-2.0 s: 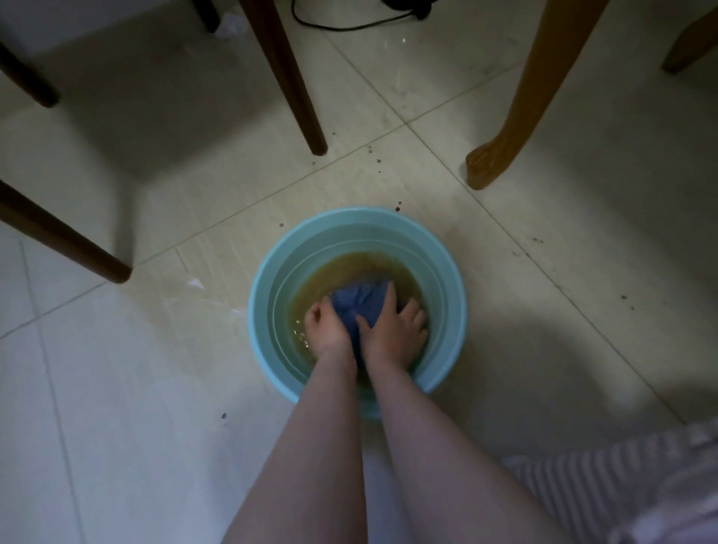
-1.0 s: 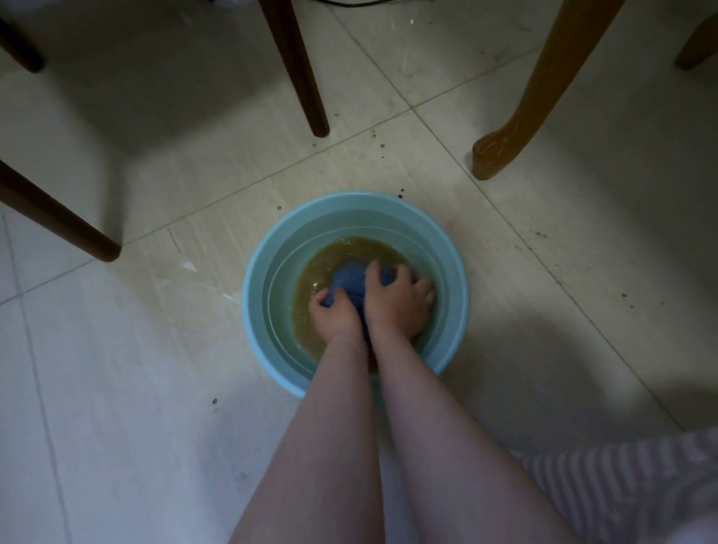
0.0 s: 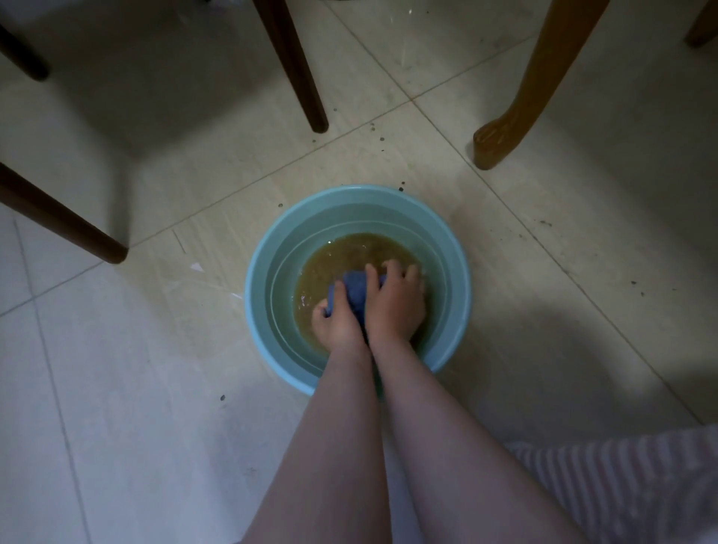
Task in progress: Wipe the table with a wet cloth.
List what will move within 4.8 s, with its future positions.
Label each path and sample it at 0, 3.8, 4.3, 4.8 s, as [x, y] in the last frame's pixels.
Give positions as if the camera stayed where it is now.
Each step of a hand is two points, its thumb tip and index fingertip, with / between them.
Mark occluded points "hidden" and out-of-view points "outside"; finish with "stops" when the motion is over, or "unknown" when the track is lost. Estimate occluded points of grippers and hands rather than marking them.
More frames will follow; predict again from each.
blue cloth: [355, 290] [367, 325] [366, 301] [365, 279]
left hand: [340, 287]/[345, 294] [397, 324]/[398, 326] unknown
right hand: [371, 263]/[383, 267] [339, 257]/[339, 251] [375, 245]/[365, 244] [377, 231]/[376, 212]

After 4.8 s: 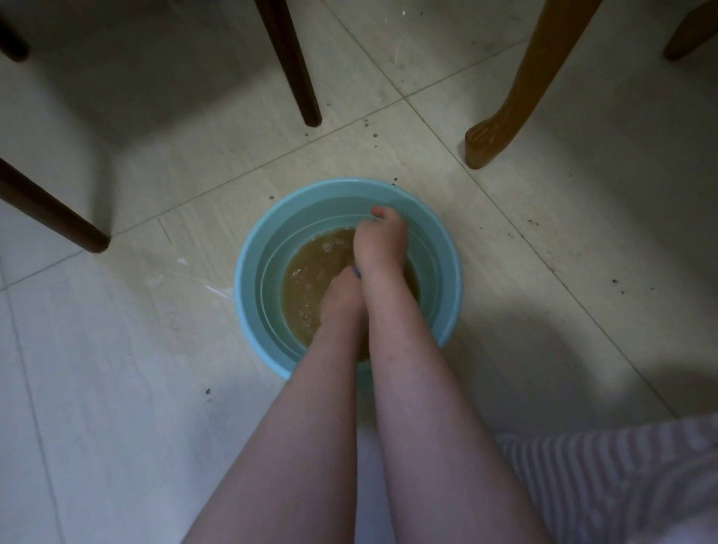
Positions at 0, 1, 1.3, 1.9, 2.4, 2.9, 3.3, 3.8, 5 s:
blue cloth: [357, 271] [360, 263] [361, 260] [359, 254] [364, 248] [369, 242] [361, 263] [344, 255] [348, 232]
left hand: [372, 276]/[381, 288] [358, 292]/[364, 303] [351, 267]/[362, 280] unknown
right hand: [369, 223]/[369, 205] [372, 219]/[358, 248] [385, 193]/[372, 221] [351, 175]/[351, 209] [388, 157]/[372, 201] [399, 176]/[384, 202] [371, 231]/[391, 223] [355, 202]/[360, 214] [375, 192]/[367, 190]

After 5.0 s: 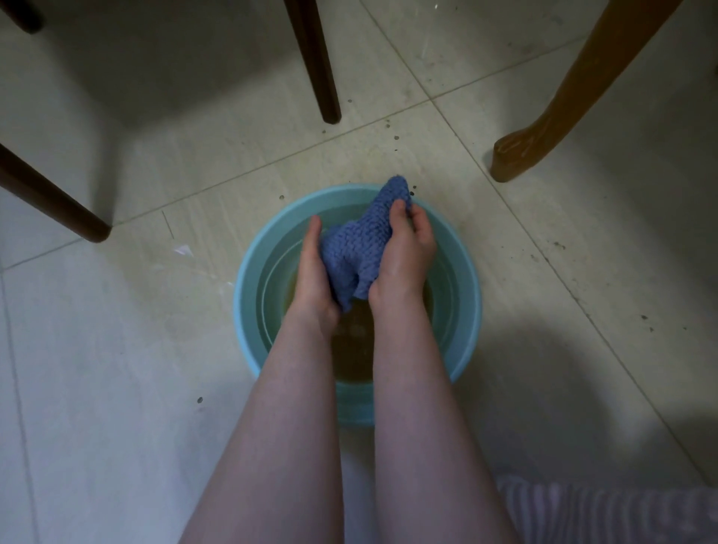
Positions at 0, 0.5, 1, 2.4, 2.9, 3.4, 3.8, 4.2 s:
blue cloth: [360, 245] [353, 195] [340, 84] hidden hidden hidden hidden hidden
left hand: [323, 219]/[364, 236] [334, 159]/[338, 176] [235, 39]/[237, 64] unknown
right hand: [394, 204]/[385, 202] [381, 169]/[371, 162] [410, 14]/[388, 18] unknown

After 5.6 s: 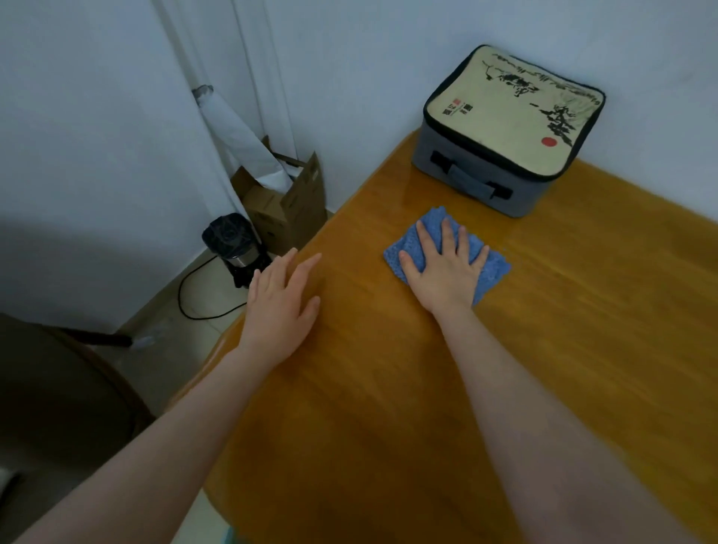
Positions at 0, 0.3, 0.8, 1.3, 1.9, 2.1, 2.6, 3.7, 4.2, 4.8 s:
blue cloth: [447, 256] [376, 306] [259, 432] [329, 512] [437, 358] [460, 309] [488, 247] [462, 371] [392, 507] outside
left hand: [318, 292]/[315, 251] [265, 357]/[248, 309] [158, 519]/[138, 455] [215, 540]/[199, 473] [354, 355]/[353, 320] [388, 304]/[386, 276] [413, 272]/[407, 247] [379, 325]/[382, 285] [340, 474]/[344, 425] [363, 487]/[365, 430]
right hand: [405, 250]/[423, 221] [330, 306]/[347, 268] [197, 455]/[218, 396] [267, 527]/[296, 454] [389, 353]/[411, 314] [416, 301]/[436, 269] [452, 238]/[470, 213] [414, 364]/[435, 326] [325, 521]/[352, 453] outside/[464, 503]

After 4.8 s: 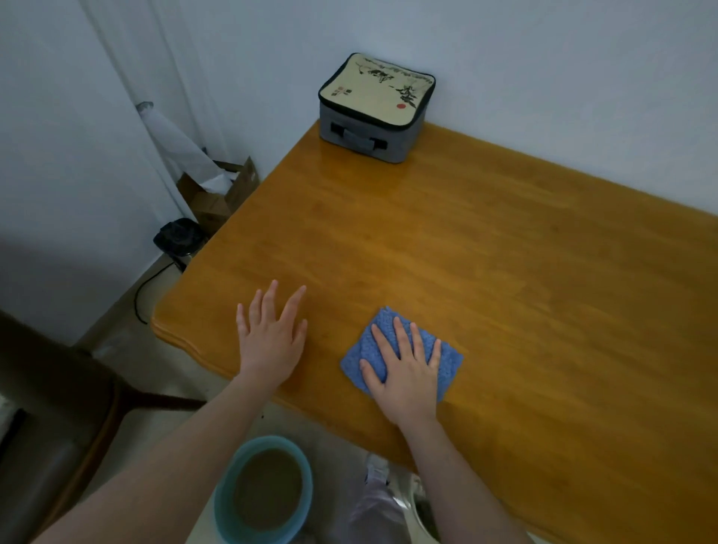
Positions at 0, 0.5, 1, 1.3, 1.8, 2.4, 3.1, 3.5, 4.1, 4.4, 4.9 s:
blue cloth: [401, 357] [452, 267] [469, 186] [459, 161] [468, 154] [454, 223] [400, 358] [427, 420] [480, 431] [502, 384] [511, 272]
left hand: [304, 317]/[300, 283] [376, 257]/[374, 226] [408, 196]/[407, 177] [407, 200]/[404, 184] [406, 201]/[402, 186] [401, 227]/[401, 214] [346, 353]/[340, 333] [332, 407]/[327, 373] [407, 399]/[398, 368] [433, 356]/[422, 326] [455, 269]/[446, 245]
right hand: [365, 357]/[376, 329] [423, 265]/[430, 245] [442, 182]/[449, 166] [433, 157]/[440, 143] [443, 148]/[449, 136] [425, 221]/[431, 202] [362, 363]/[368, 329] [388, 432]/[392, 392] [441, 443]/[441, 401] [469, 395]/[464, 362] [482, 271]/[483, 247]

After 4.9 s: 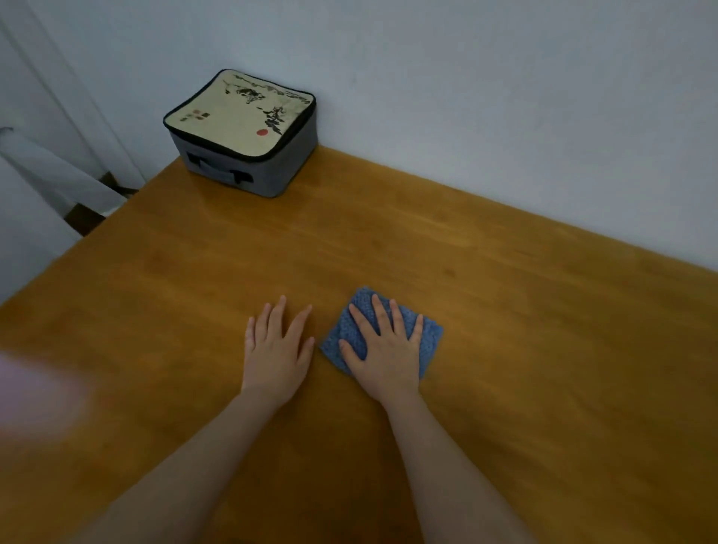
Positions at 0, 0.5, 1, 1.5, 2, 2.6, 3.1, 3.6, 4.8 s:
blue cloth: [381, 335] [426, 222] [461, 217] [447, 290] [424, 453] outside outside outside [543, 302]
left hand: [309, 335]/[305, 303] [360, 225]/[357, 197] [390, 240]/[393, 215] [391, 289]/[382, 260] [374, 446]/[354, 399] outside outside outside [497, 316]/[487, 284]
right hand: [342, 337]/[354, 303] [396, 215]/[409, 197] [433, 205]/[450, 191] [411, 286]/[421, 259] [373, 477]/[376, 424] outside outside outside [512, 298]/[514, 270]

